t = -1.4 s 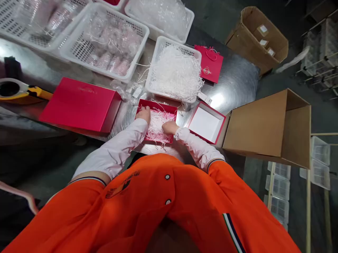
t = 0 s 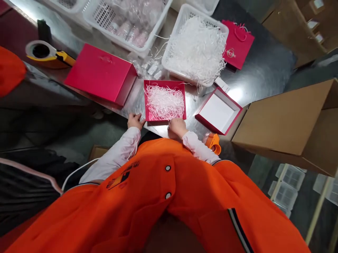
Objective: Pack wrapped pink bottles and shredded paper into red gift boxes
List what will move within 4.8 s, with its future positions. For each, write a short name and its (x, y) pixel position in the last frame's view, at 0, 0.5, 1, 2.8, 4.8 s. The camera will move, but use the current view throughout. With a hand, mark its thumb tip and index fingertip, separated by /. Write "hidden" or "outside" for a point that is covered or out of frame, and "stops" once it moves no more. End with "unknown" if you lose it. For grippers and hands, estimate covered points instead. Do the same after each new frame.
open red gift box: (165, 101) (165, 102) (165, 102) (162, 111) (162, 101)
long bubble-wrapped pink bottle: outside outside outside outside (158, 114)
left hand: (146, 119)/(140, 113) (130, 108)/(133, 110) (160, 112)/(162, 113) outside (155, 4)/(149, 8)
right hand: (170, 122)/(172, 123) (174, 116)/(180, 111) (168, 123)/(168, 125) (175, 118)/(178, 117) (147, 14)/(155, 14)

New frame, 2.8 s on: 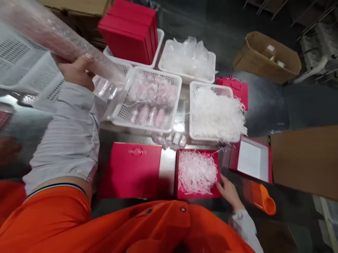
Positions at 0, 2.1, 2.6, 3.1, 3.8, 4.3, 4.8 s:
long bubble-wrapped pink bottle: (66, 41) (196, 180) stops
short bubble-wrapped pink bottle: hidden hidden hidden (189, 154) (185, 156) (185, 159) (189, 162)
short bubble-wrapped pink bottle: hidden hidden (166, 95) (204, 159) (192, 155) (190, 154) (204, 155)
left hand: (89, 53)/(72, 40) (170, 86)/(162, 88) unknown
right hand: (217, 181)/(214, 174) (165, 95)/(169, 92) (166, 94)/(168, 95) (200, 167)/(203, 157) (190, 154)/(194, 150) (188, 160)/(192, 149) (201, 160)/(203, 154)

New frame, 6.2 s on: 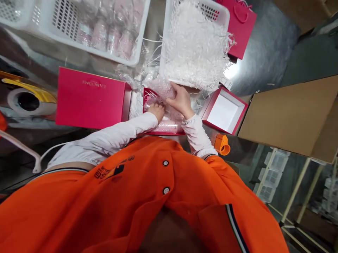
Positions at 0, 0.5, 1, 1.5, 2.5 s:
short bubble-wrapped pink bottle: (162, 89) (157, 103) (167, 106) (169, 104) (156, 94)
left hand: (161, 111)/(163, 108) (158, 118)/(162, 113) (157, 112)/(158, 95) (161, 109)/(161, 107) (154, 119)/(157, 111)
right hand: (167, 98)/(167, 81) (159, 101)/(154, 99) (184, 111)/(187, 104) (182, 108)/(184, 101) (164, 96)/(162, 90)

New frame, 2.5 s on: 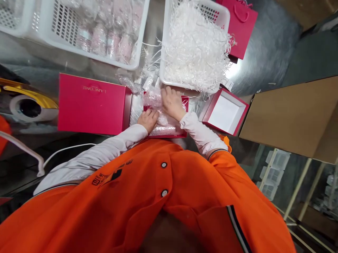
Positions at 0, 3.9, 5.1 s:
short bubble-wrapped pink bottle: (163, 119) (171, 108) (172, 111)
short bubble-wrapped pink bottle: (156, 98) (180, 108) (181, 112)
left hand: (155, 123)/(158, 114) (166, 121)/(167, 120) (153, 89)/(145, 81)
right hand: (164, 100)/(162, 93) (178, 117)/(174, 115) (185, 120)/(183, 116)

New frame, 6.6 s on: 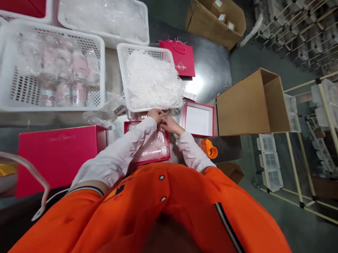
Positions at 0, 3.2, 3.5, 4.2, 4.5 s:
bunch of white shredded paper: hidden (159, 2) (153, 76) (148, 135) (149, 131)
right hand: (162, 122)/(160, 122) outside/(129, 21) unknown

